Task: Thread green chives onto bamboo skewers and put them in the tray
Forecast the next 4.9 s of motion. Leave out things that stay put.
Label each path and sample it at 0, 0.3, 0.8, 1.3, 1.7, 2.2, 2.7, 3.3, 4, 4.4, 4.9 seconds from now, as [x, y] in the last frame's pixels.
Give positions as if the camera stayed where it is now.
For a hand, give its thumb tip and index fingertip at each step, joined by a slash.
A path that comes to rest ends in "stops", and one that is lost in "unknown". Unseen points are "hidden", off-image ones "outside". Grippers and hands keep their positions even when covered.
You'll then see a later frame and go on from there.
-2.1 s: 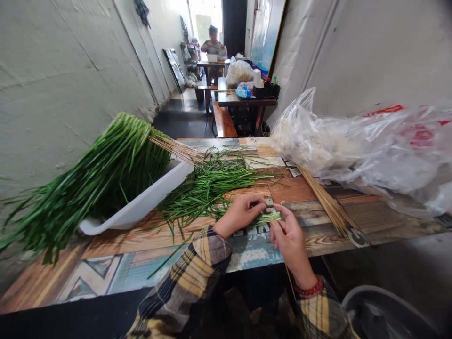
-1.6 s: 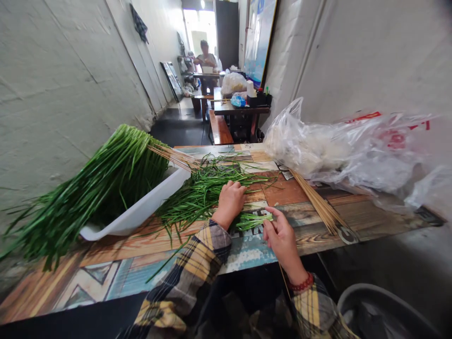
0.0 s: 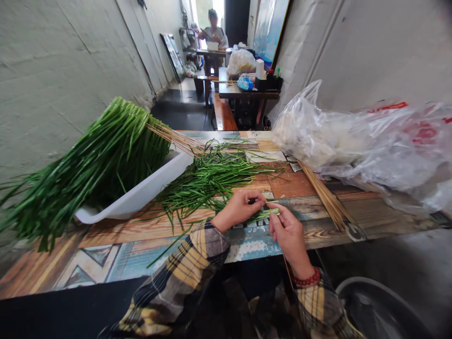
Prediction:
green chive stalk: hidden hidden hidden hidden hidden [237, 183] [250, 189] [265, 203] stops
left hand: [264, 203]/[267, 207] [264, 203]/[267, 207] [264, 203]/[268, 208] [265, 203]/[267, 209] [265, 206]/[269, 210] [240, 186]/[242, 181] [249, 191]/[253, 192] [263, 202]/[267, 205] [265, 204]/[266, 209] stops

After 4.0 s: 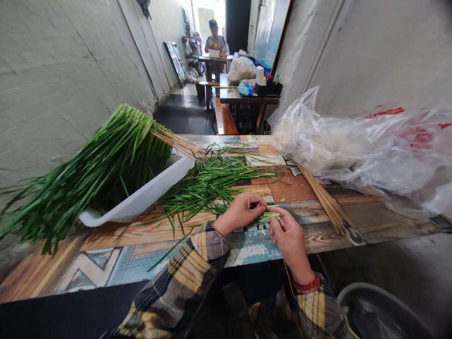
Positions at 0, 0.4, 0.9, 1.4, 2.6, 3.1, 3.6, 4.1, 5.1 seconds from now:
green chive stalk: hidden hidden hidden hidden [247, 193] [261, 201] [266, 206] stops
left hand: [265, 207]/[267, 212] [265, 207]/[267, 212] [265, 207]/[267, 212] [265, 208]/[264, 215] [245, 192]/[246, 195] [259, 201]/[261, 205] [264, 205]/[268, 208] stops
right hand: [271, 217]/[269, 211] [271, 217]/[268, 210] [270, 217]/[268, 211] [271, 216]/[275, 202] [270, 218]/[270, 210] stops

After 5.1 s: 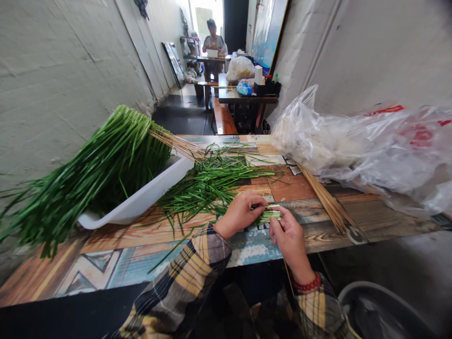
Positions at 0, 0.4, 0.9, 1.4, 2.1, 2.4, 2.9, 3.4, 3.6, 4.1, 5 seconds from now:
green chive stalk: hidden hidden hidden hidden hidden hidden hidden [242, 186] [243, 186] [264, 201] [269, 207]
left hand: [263, 207]/[269, 210] [265, 207]/[267, 210] [265, 209]/[267, 213] [268, 211]/[270, 217] [244, 187]/[248, 187] [232, 178]/[236, 174] [239, 184]/[239, 187] [241, 190]/[241, 188] [240, 188]/[241, 190] [260, 202]/[267, 200] [268, 207]/[270, 210]
right hand: [271, 217]/[271, 209] [270, 216]/[272, 207] [272, 217]/[276, 202] [271, 216]/[272, 208] [271, 216]/[270, 213] stops

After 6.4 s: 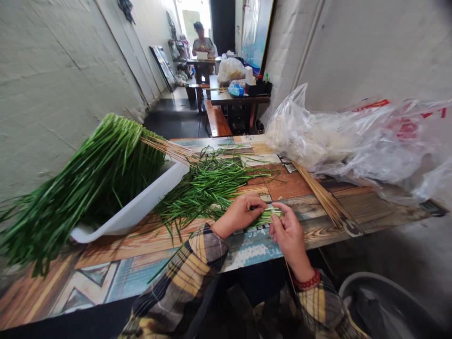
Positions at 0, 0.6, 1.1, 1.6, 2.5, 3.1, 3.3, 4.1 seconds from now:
bamboo skewer with threaded chives: [272, 214] [267, 208] [265, 204] [269, 208] [264, 209] [263, 214] [263, 213] [257, 195]
green chive stalk: hidden hidden hidden hidden hidden [232, 194] [233, 194] [245, 185]
left hand: [265, 209]/[268, 214] [263, 206]/[261, 213] [264, 202]/[261, 211] [269, 207]/[261, 218] [260, 210]/[263, 206] [230, 189]/[230, 191] [231, 189]/[231, 190] [243, 185]/[247, 185]
right hand: [273, 214]/[272, 206] [283, 213]/[272, 205] [268, 218]/[261, 224] [268, 215]/[262, 223] [264, 204]/[260, 212] [263, 205]/[258, 213] [262, 205]/[257, 214] [255, 186]/[252, 193]

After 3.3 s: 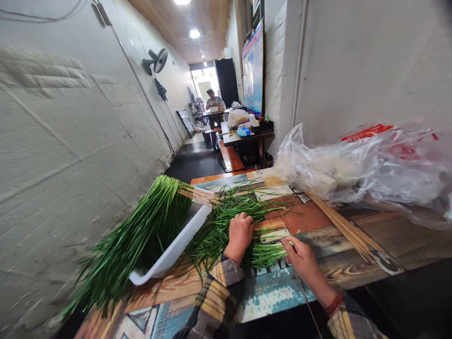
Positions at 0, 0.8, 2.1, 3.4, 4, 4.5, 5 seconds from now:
bamboo skewer with threaded chives: [285, 249] [277, 230] [275, 234] [274, 233] [275, 236] [281, 244] [282, 237]
green chive stalk: [254, 229] [264, 220] [268, 223] [268, 227] [271, 231] hidden hidden
left hand: [252, 224]/[252, 225] [262, 221]/[266, 220] [268, 224]/[269, 227] [267, 228]/[268, 232] [271, 233]/[273, 242] [277, 237]/[276, 246] [272, 210]/[276, 206]
right hand: [283, 240]/[280, 250] [273, 221]/[272, 228] [273, 229]/[269, 230] [272, 229]/[270, 225] [274, 231]/[273, 232] [281, 234]/[279, 239] [281, 231]/[278, 236]

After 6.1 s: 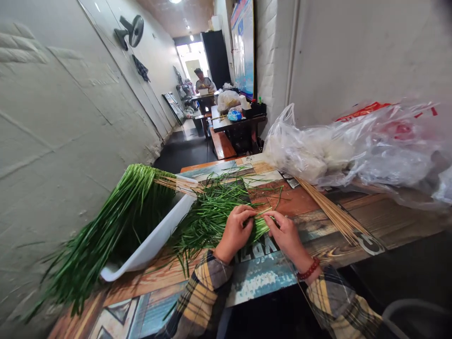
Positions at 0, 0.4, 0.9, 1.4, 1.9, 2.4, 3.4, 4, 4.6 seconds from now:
bamboo skewer with threaded chives: [265, 224] [264, 226] [264, 227] [265, 228] [265, 230] [265, 230] [266, 227] [265, 228] [265, 234]
left hand: [252, 219]/[259, 216] [257, 217]/[260, 216] [256, 219]/[261, 219] [257, 218]/[261, 220] [257, 219]/[259, 222] [257, 219]/[259, 222] [257, 221]/[259, 224] [255, 218]/[260, 220] [256, 223]/[256, 226]
right hand: [265, 216]/[261, 218] [265, 219]/[261, 220] [266, 222]/[262, 220] [266, 221]/[263, 221] [266, 223]/[262, 221] [265, 223]/[261, 222] [266, 223]/[264, 213] [265, 222]/[268, 221] [261, 228]/[264, 229]

